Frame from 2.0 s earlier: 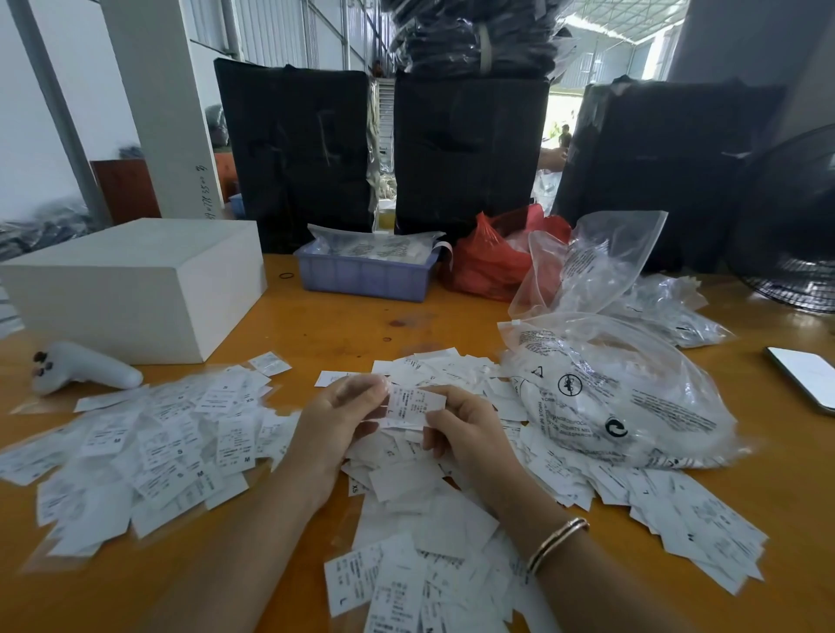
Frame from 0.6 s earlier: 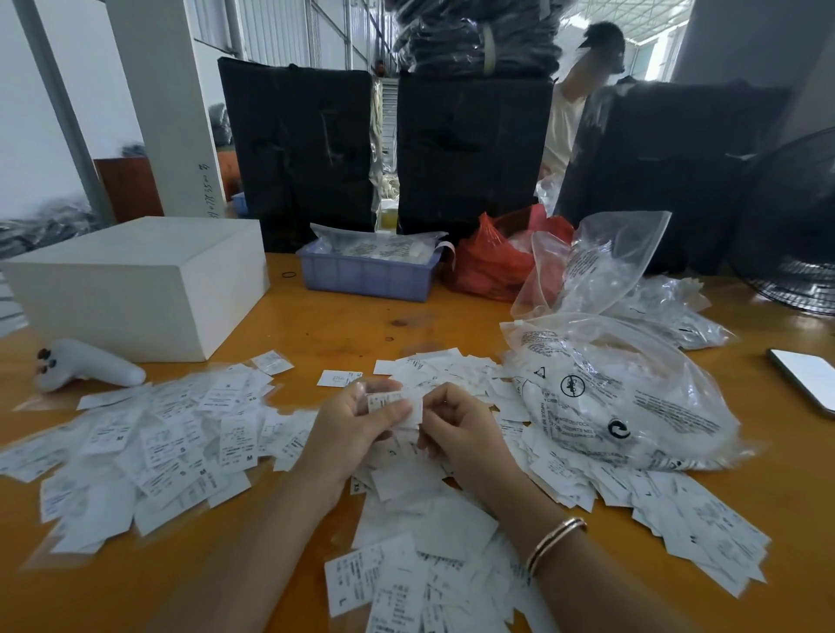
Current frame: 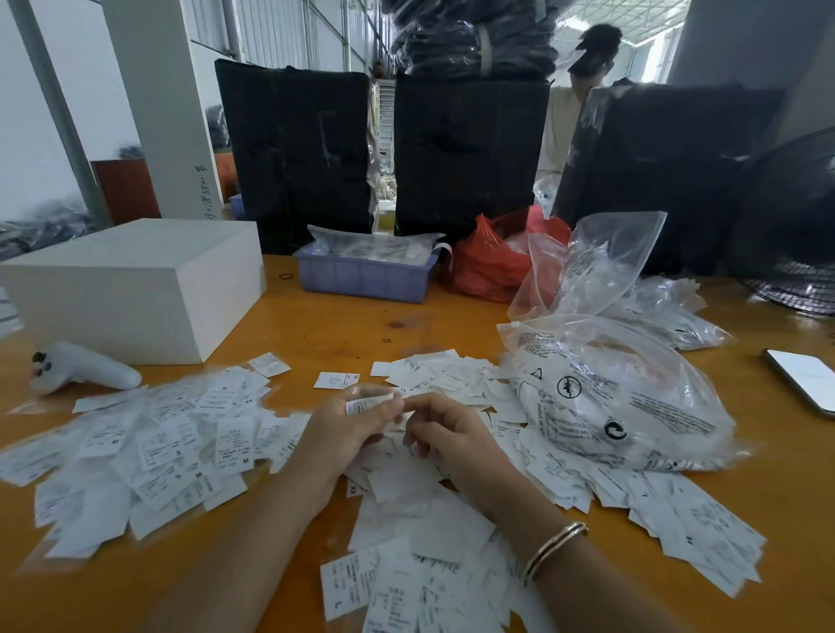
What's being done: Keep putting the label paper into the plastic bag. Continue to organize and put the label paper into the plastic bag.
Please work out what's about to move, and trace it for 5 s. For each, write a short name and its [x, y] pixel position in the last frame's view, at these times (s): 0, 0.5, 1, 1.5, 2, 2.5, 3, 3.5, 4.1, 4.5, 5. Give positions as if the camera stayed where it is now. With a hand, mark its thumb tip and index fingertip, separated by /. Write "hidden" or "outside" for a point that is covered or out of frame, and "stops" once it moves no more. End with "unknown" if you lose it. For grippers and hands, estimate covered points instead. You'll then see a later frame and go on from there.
white printed label: [372, 406] [266, 408] [257, 427] stops
small clear plastic sleeve: [372, 407] [266, 408] [257, 427] stops
white printed label: hidden [408, 410] [408, 410] [408, 410] [408, 410] [397, 409] [400, 407] [413, 404] [444, 381] [460, 374] [448, 390]
small clear plastic sleeve: hidden hidden hidden hidden [452, 363] [368, 388] [369, 388] [368, 387] [391, 403] [405, 417] [401, 411]
left hand: [401, 390]/[397, 390] [283, 397]/[247, 370] [373, 409]/[384, 397] [404, 432]/[417, 430] [404, 399]/[402, 371] [374, 383]/[378, 383] [359, 383]/[370, 374] [362, 390]/[362, 373] [389, 390]/[389, 399] [412, 411]/[406, 417] [402, 407]/[403, 406]
right hand: [414, 426]/[391, 413] [467, 388]/[447, 377] [575, 338]/[553, 321] [586, 374]/[593, 393] [469, 360]/[459, 367] [414, 420]/[405, 394] [420, 409]/[415, 413] [444, 401]/[425, 384] [464, 375]/[448, 363] [450, 381]/[473, 345] [447, 385]/[455, 354]

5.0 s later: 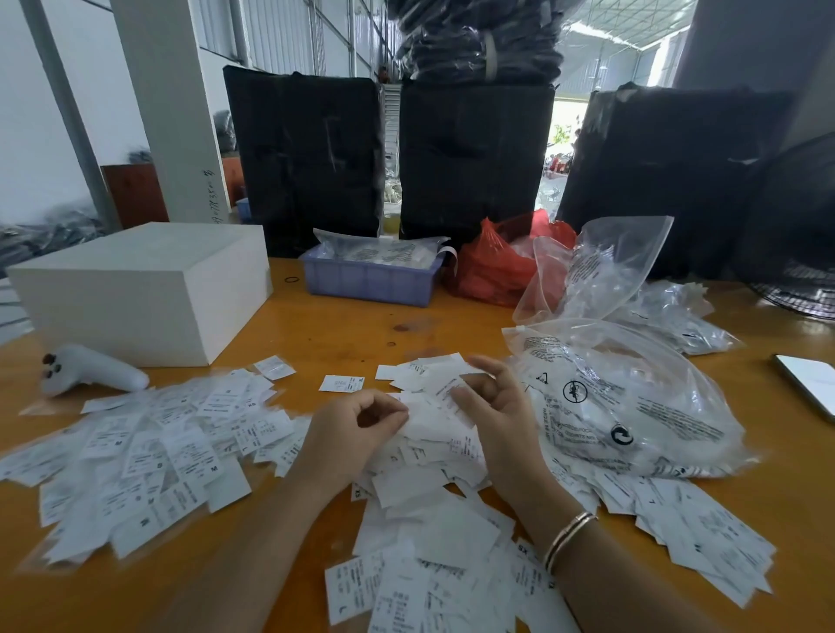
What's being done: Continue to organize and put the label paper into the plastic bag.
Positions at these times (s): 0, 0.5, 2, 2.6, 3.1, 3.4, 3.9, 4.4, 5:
white printed label: [453, 394] [426, 405] [423, 417] [426, 410] [386, 440] [358, 423] hidden hidden hidden
small clear plastic sleeve: [406, 415] [406, 416] [415, 421] [416, 425] [386, 440] [358, 423] hidden hidden hidden
left hand: [407, 411]/[408, 410] [410, 420]/[410, 414] [416, 416]/[418, 418] [412, 409]/[418, 413] [397, 391]/[399, 399] [366, 377]/[366, 384] [310, 403]/[301, 383] [412, 431]/[423, 427] [418, 407]/[401, 382]
right hand: [451, 389]/[460, 358] [443, 397]/[423, 384] [436, 404]/[414, 393] [448, 392]/[440, 379] [413, 413]/[396, 398] [439, 388]/[422, 367] [596, 385]/[596, 393] [606, 350]/[601, 372] [401, 419]/[401, 368]

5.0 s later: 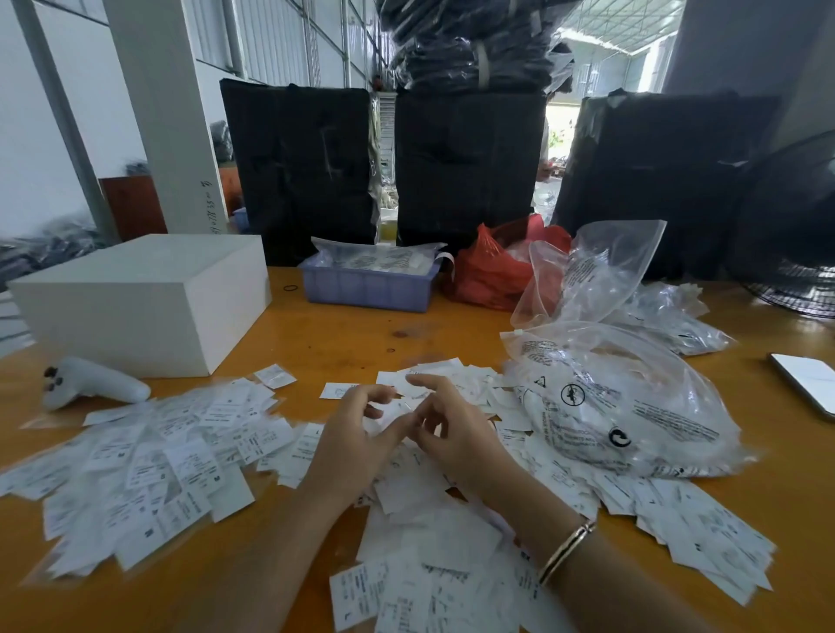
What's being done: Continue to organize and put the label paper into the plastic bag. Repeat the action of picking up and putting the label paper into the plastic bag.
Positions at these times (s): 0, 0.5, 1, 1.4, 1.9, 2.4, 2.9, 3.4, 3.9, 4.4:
white printed label: hidden [425, 424] [408, 427] [418, 412] [430, 403] [428, 404] [463, 382] [429, 417] [430, 431] [423, 420]
small clear plastic sleeve: [402, 409] [385, 408] [373, 397] [375, 397] [399, 413] [401, 415] [402, 419] [403, 424] [403, 424] [396, 418]
left hand: [418, 412]/[401, 388] [382, 402]/[384, 402] [373, 387]/[373, 389] [370, 383]/[372, 386] [402, 402]/[400, 404] [401, 401]/[401, 407] [404, 409]/[405, 406] [408, 411]/[412, 415] [409, 411]/[408, 418] [400, 398]/[400, 408]
right hand: [402, 425]/[401, 374] [457, 408]/[446, 387] [413, 415]/[422, 415] [433, 409]/[453, 435] [456, 394]/[439, 385] [432, 406]/[435, 369] [463, 384]/[455, 376] [445, 403]/[429, 403] [438, 418]/[411, 399] [431, 409]/[427, 389]

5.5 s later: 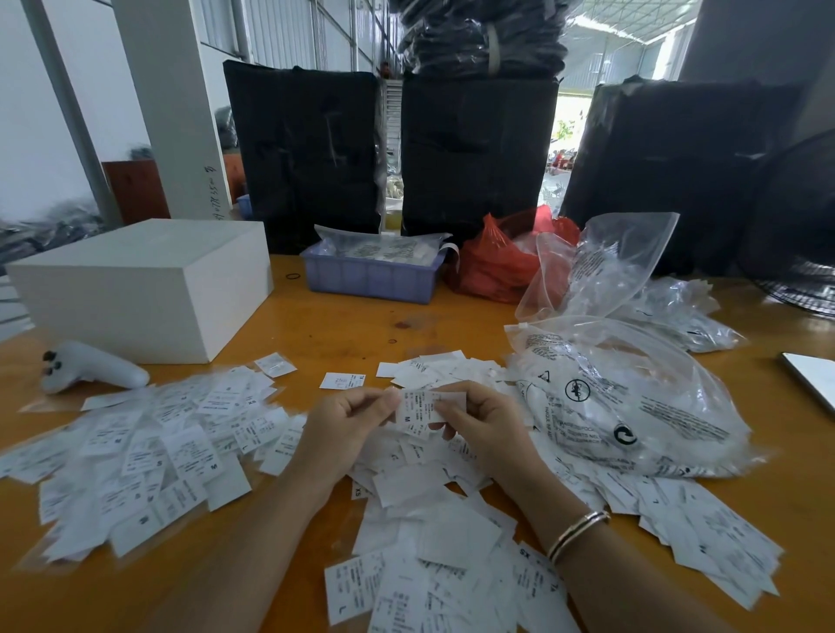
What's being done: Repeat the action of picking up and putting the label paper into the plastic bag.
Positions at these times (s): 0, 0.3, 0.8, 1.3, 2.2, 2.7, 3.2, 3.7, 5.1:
white printed label: [429, 410] [432, 411] [414, 409] [384, 429] hidden hidden hidden hidden hidden
small clear plastic sleeve: [398, 410] [403, 411] [401, 412] [384, 429] hidden hidden hidden hidden hidden
white printed label: hidden hidden hidden hidden [406, 416] [406, 416] [405, 416] [433, 388] [438, 395]
small clear plastic sleeve: hidden hidden hidden hidden hidden [424, 375] [373, 380] [383, 387] [399, 400]
left hand: [399, 390]/[402, 402] [405, 396]/[406, 405] [411, 403]/[411, 406] [402, 394]/[402, 397] [365, 403]/[373, 396] [417, 407]/[406, 367] [371, 375]/[369, 378] [377, 384]/[380, 377] [391, 384]/[397, 386]
right hand: [436, 401]/[428, 400] [438, 402]/[429, 404] [433, 397]/[433, 375] [415, 411]/[404, 406] [594, 371]/[598, 395] [441, 380]/[434, 383] [428, 406]/[421, 398] [442, 395]/[444, 403] [439, 396]/[434, 402]

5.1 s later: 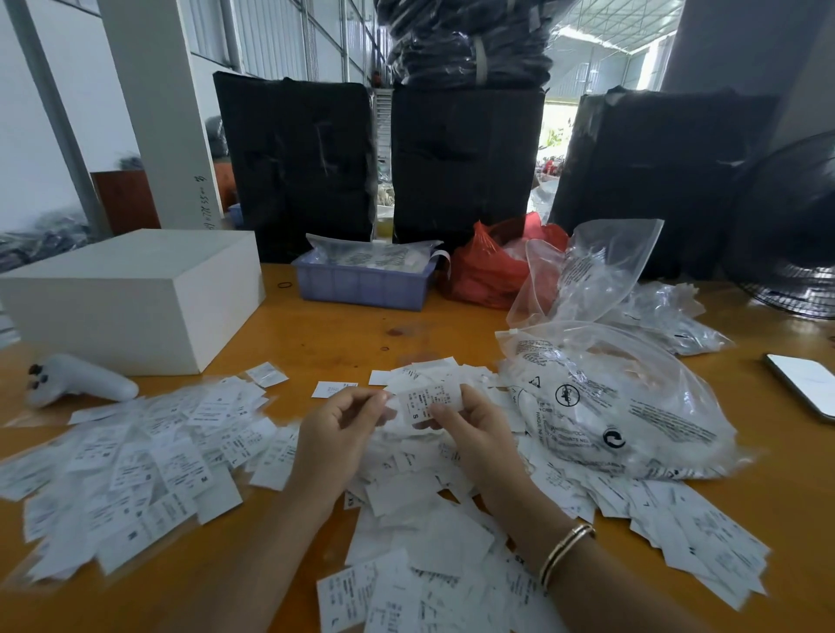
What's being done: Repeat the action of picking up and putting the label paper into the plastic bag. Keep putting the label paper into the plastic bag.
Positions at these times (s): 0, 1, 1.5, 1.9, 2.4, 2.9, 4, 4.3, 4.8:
white printed label: [429, 402] [437, 389] [429, 401] [442, 389] [421, 409] [395, 429] hidden hidden hidden
small clear plastic sleeve: [390, 409] [395, 404] [392, 406] [392, 403] [396, 412] [394, 429] hidden hidden hidden
small clear plastic sleeve: hidden hidden hidden hidden hidden hidden hidden [517, 337] [354, 381]
left hand: [382, 392]/[389, 394] [397, 408]/[393, 395] [393, 403]/[389, 394] [393, 403]/[389, 392] [397, 405]/[393, 395] [398, 408]/[398, 395] [381, 425]/[396, 418] [386, 402]/[395, 393] [366, 386]/[362, 380]
right hand: [431, 403]/[425, 409] [435, 396]/[430, 398] [428, 403]/[423, 398] [436, 397]/[431, 395] [416, 414]/[413, 413] [407, 425]/[402, 425] [591, 377]/[601, 405] [522, 347]/[514, 349] [410, 371]/[398, 376]

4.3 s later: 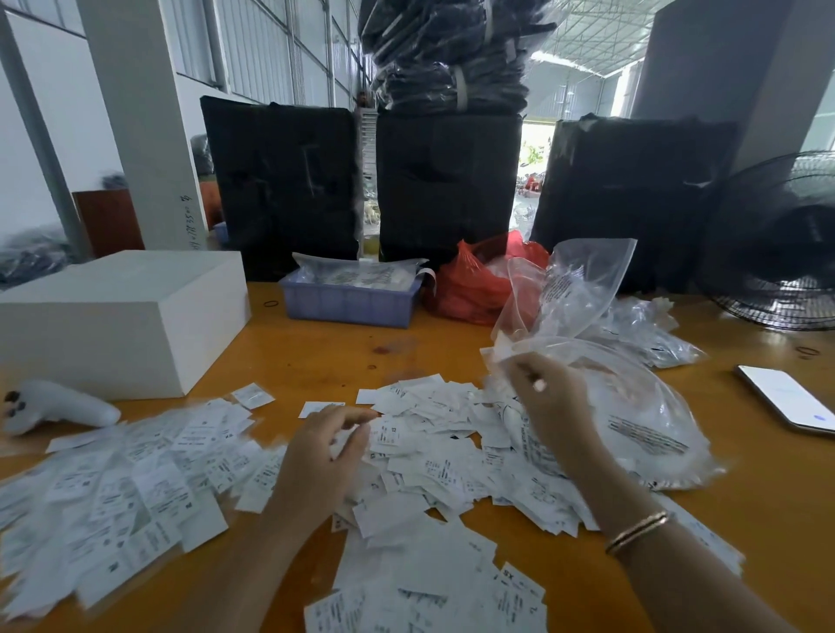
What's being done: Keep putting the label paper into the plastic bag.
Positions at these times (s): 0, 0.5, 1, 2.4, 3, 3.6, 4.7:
white printed label: hidden [390, 435] [388, 439] [408, 401] [401, 421] [377, 438] hidden
small clear plastic sleeve: [500, 355] [341, 402] [355, 405] [386, 446] [386, 436] [377, 438] hidden
left hand: [373, 422]/[382, 413] [353, 406]/[349, 400] [351, 404]/[359, 408] [404, 454]/[390, 444] [398, 437]/[384, 443] [388, 426]/[386, 428] [276, 427]/[281, 409]
right hand: [505, 364]/[497, 367] [396, 390]/[385, 395] [389, 422]/[396, 431] [414, 401]/[401, 409] [409, 419]/[415, 440] [394, 435]/[385, 433] [570, 396]/[580, 417]

